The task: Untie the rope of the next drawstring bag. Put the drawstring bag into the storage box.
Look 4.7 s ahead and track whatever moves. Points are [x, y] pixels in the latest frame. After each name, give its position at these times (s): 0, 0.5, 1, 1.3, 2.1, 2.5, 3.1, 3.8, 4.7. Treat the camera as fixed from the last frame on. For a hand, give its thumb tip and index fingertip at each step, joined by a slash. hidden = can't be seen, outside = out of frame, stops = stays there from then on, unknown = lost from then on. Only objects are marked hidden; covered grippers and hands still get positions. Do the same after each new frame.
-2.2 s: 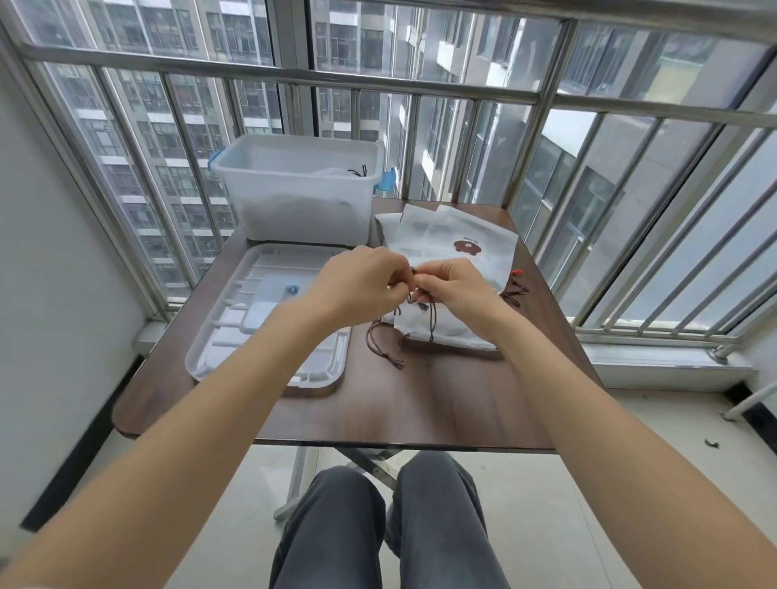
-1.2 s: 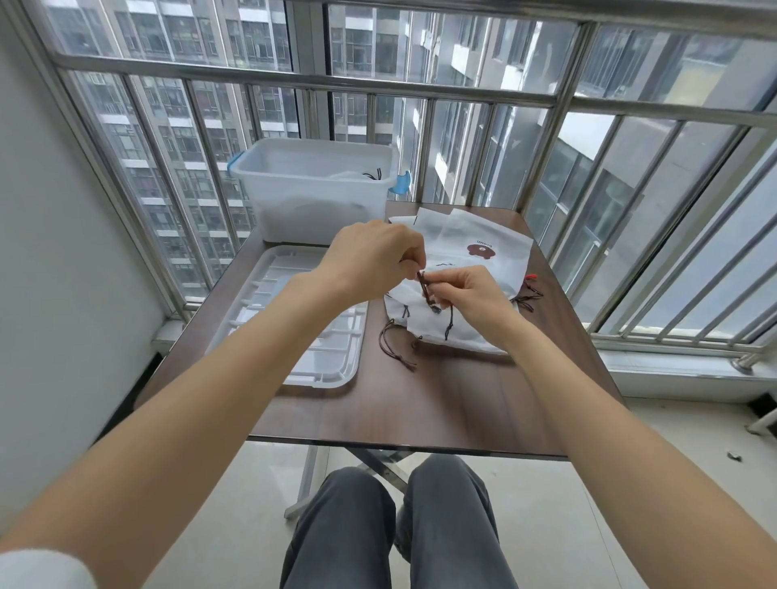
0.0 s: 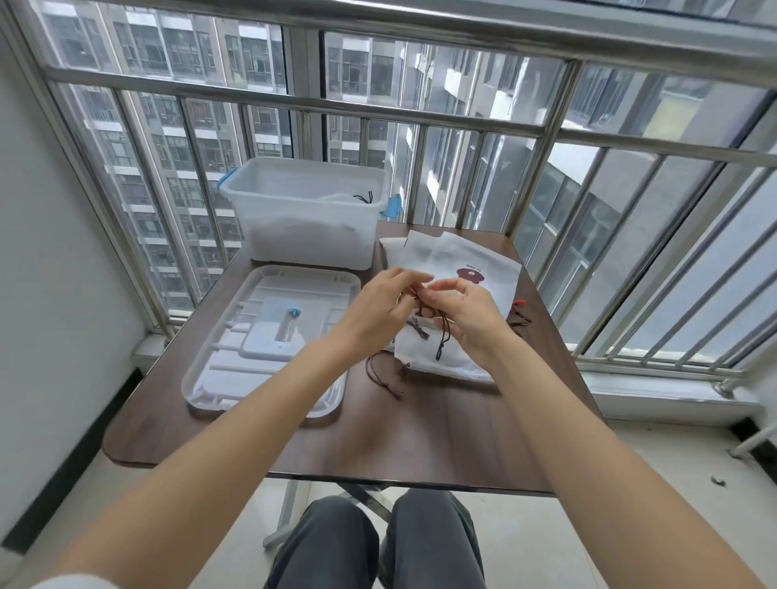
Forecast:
white drawstring bag with reddish bear print: [422, 318] [419, 316] [419, 314] [415, 310] [412, 309] [414, 306] [418, 300] [407, 297] [412, 223]
left hand: [411, 291]/[429, 279] [420, 299]/[424, 285] [413, 293]/[417, 283] [409, 287]/[409, 278] [412, 294]/[418, 291] [412, 284]/[409, 281] [382, 280]/[378, 280] [388, 266]/[380, 267] [389, 235]/[394, 257]
right hand: [418, 290]/[429, 287] [418, 290]/[419, 282] [419, 298]/[426, 289] [421, 291]/[421, 287] [409, 301]/[417, 298] [420, 293]/[420, 293] [469, 291]/[465, 301] [406, 328]/[403, 267] [471, 158]/[462, 166]

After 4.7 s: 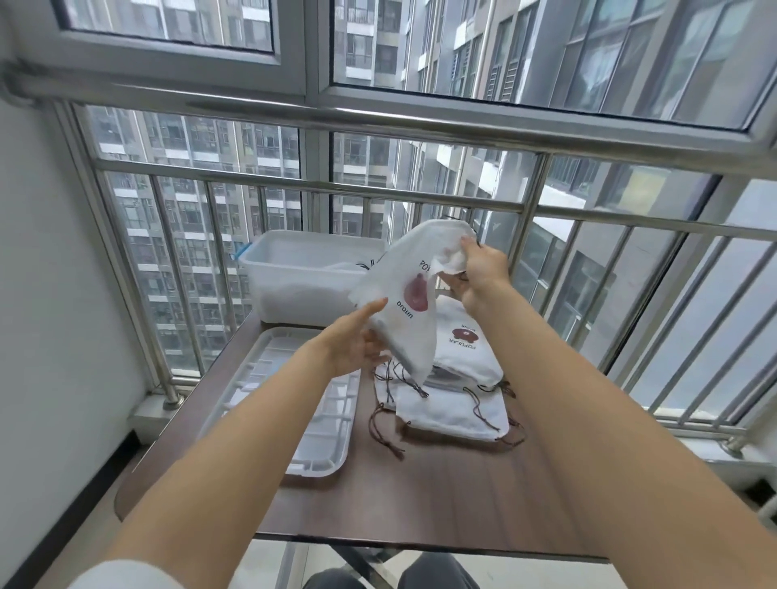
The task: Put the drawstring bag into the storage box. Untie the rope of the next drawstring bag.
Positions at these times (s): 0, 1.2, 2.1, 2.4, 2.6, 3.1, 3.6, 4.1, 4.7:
white drawstring bag with reddish bear print: [410, 291] [319, 279] hidden hidden hidden hidden hidden hidden hidden
white drawstring bag with brown bear print: [465, 340] [465, 340] [465, 340] [476, 330] [484, 330] [474, 346] [461, 355] [452, 354] [445, 358]
left hand: [390, 302]/[395, 321] [280, 257]/[283, 265] [401, 323]/[417, 316] [422, 359]/[428, 345] [410, 346]/[420, 344] [416, 331]/[418, 337] [395, 333]/[400, 342] [373, 328]/[378, 335] [346, 336]/[353, 332]
right hand: [459, 238]/[451, 244] [366, 266]/[367, 272] [448, 354]/[451, 336] [461, 373]/[464, 346] [484, 370]/[478, 346] [476, 364]/[478, 357] [456, 361]/[471, 353] [480, 345]/[472, 348] [492, 334]/[494, 336]

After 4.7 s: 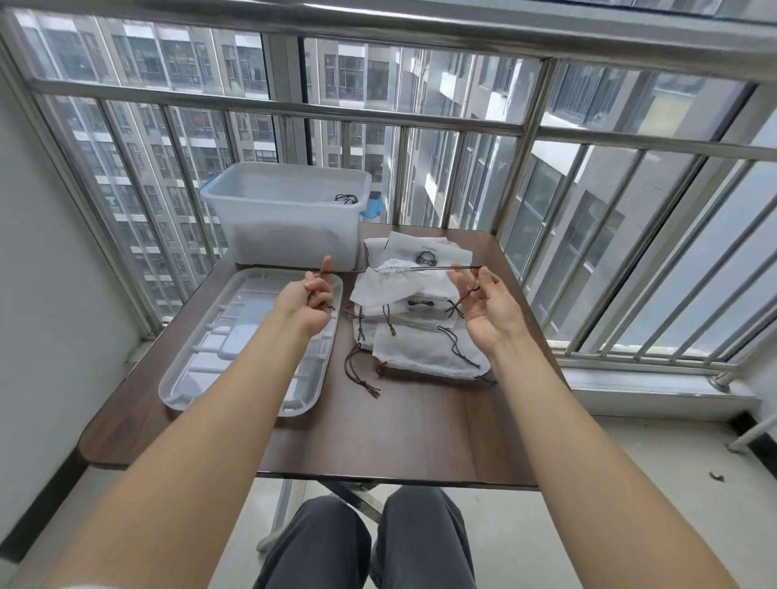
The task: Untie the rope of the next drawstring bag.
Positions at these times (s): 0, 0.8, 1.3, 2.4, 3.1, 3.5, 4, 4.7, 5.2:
white drawstring bag with brown bear print: [395, 285] [397, 310] [406, 318] [404, 329] [406, 329] [404, 324] [400, 327] [398, 321] [394, 309]
left hand: [318, 275]/[323, 270] [361, 295]/[351, 294] [380, 306]/[378, 321] [399, 296]/[413, 287] [380, 311]/[413, 298] [356, 303]/[370, 289] [400, 298]/[383, 317] [338, 296]/[342, 309] [346, 306]/[350, 321]
right hand: [475, 270]/[477, 271] [429, 293]/[435, 299] [438, 301]/[445, 321] [405, 324]/[402, 328] [405, 327]/[405, 329] [415, 310]/[414, 314] [410, 305]/[411, 307] [440, 300]/[436, 307] [424, 283]/[414, 285]

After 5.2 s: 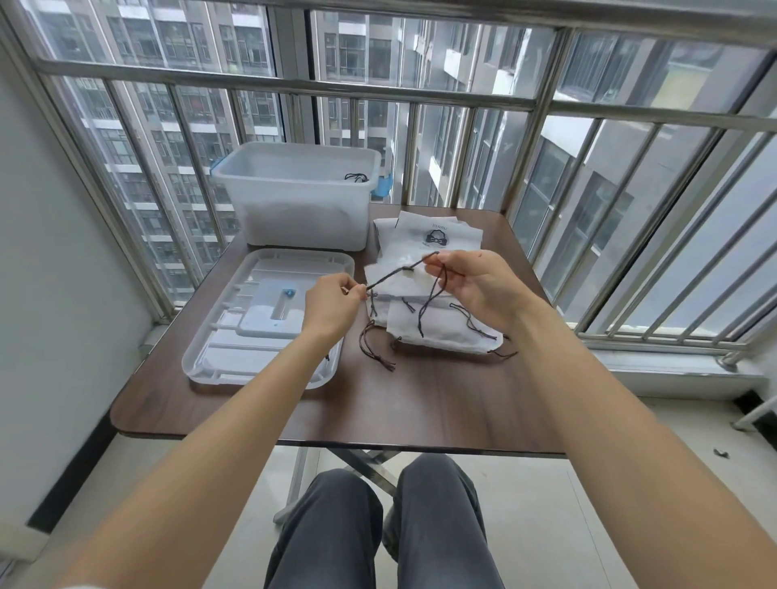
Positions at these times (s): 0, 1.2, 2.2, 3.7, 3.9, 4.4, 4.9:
white drawstring bag with brown bear print: [407, 285] [401, 294] [412, 299] [409, 298] [407, 297] [407, 296] [406, 304]
left hand: [361, 282]/[365, 296] [401, 238]/[389, 231] [415, 272]/[418, 253] [412, 272]/[421, 269] [406, 272]/[411, 265] [377, 261]/[381, 259] [378, 265]/[381, 265]
right hand: [440, 258]/[430, 259] [404, 287]/[400, 285] [418, 261]/[419, 262] [406, 277]/[419, 277] [411, 272]/[419, 276] [459, 271]/[454, 278] [438, 292]/[433, 274]

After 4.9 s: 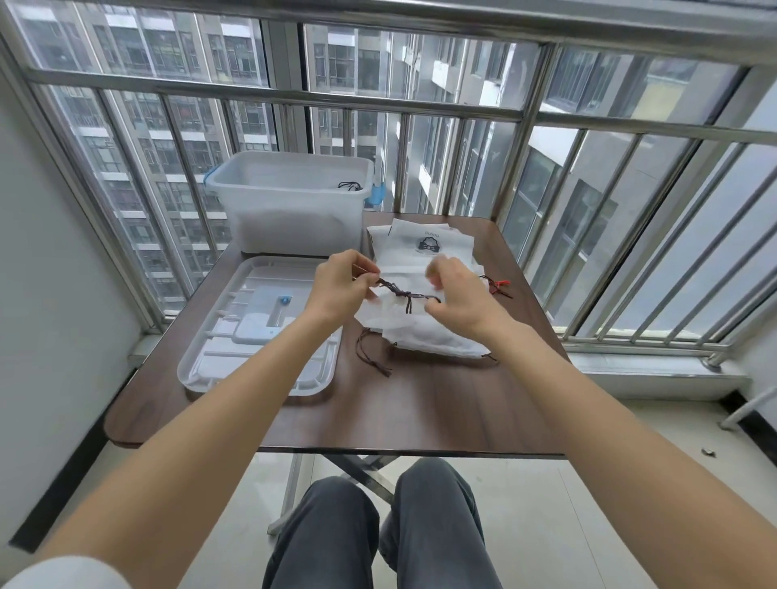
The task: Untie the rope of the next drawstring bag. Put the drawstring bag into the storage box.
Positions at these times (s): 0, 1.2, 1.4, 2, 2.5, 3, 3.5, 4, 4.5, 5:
white drawstring bag with brown bear print: [401, 310] [371, 172] [341, 158] [303, 176] [312, 193] stops
white drawstring bag with dark cartoon print: [427, 249] [427, 249] [427, 249] [427, 249] [427, 249] [427, 249] [427, 252] [427, 259] [422, 271] [421, 282]
left hand: [372, 272]/[376, 271] [330, 189]/[344, 200] [284, 161]/[289, 140] [250, 166]/[253, 169] [282, 161]/[293, 162] [354, 206]/[367, 202] [379, 275]/[380, 266] [373, 255]/[377, 259] [365, 258]/[368, 259] [385, 279]/[378, 283]
right hand: [432, 297]/[427, 280] [418, 150]/[399, 148] [394, 149]/[386, 155] [359, 168]/[346, 143] [346, 175]/[348, 175] [421, 241]/[414, 227] [462, 284]/[452, 275] [471, 266]/[461, 269] [485, 264]/[470, 258] [450, 272]/[446, 270]

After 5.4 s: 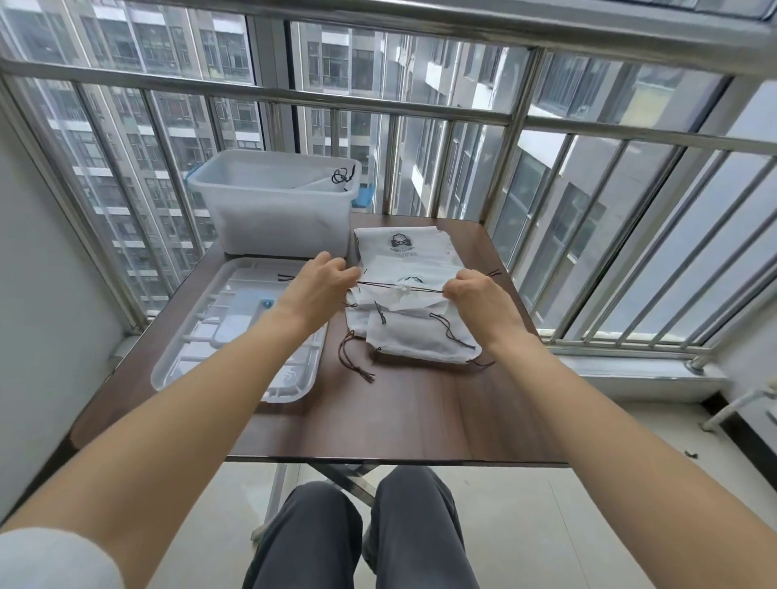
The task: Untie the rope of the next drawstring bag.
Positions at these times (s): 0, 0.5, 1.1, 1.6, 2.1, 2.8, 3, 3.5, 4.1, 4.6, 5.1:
white drawstring bag with dark cartoon print: [407, 294] [403, 307] [412, 305] [398, 314] [400, 313] [398, 313] [396, 312] [395, 312] [396, 314] [393, 307] [398, 314]
left hand: [321, 297]/[335, 295] [368, 299]/[369, 317] [393, 277]/[411, 278] [380, 267]/[405, 278] [404, 283]/[414, 288] [392, 294]/[378, 302] [388, 273]/[380, 289] [355, 280]/[354, 291] [339, 298]/[333, 311] [342, 309]/[340, 319] [371, 273]/[366, 284]
right hand: [460, 295]/[454, 299] [424, 310]/[423, 319] [406, 291]/[397, 291] [398, 308]/[396, 312] [403, 315]/[403, 318] [411, 299]/[411, 305] [408, 293]/[407, 297] [416, 292]/[411, 307] [423, 293]/[422, 309] [408, 260]/[402, 266] [396, 277]/[392, 263]

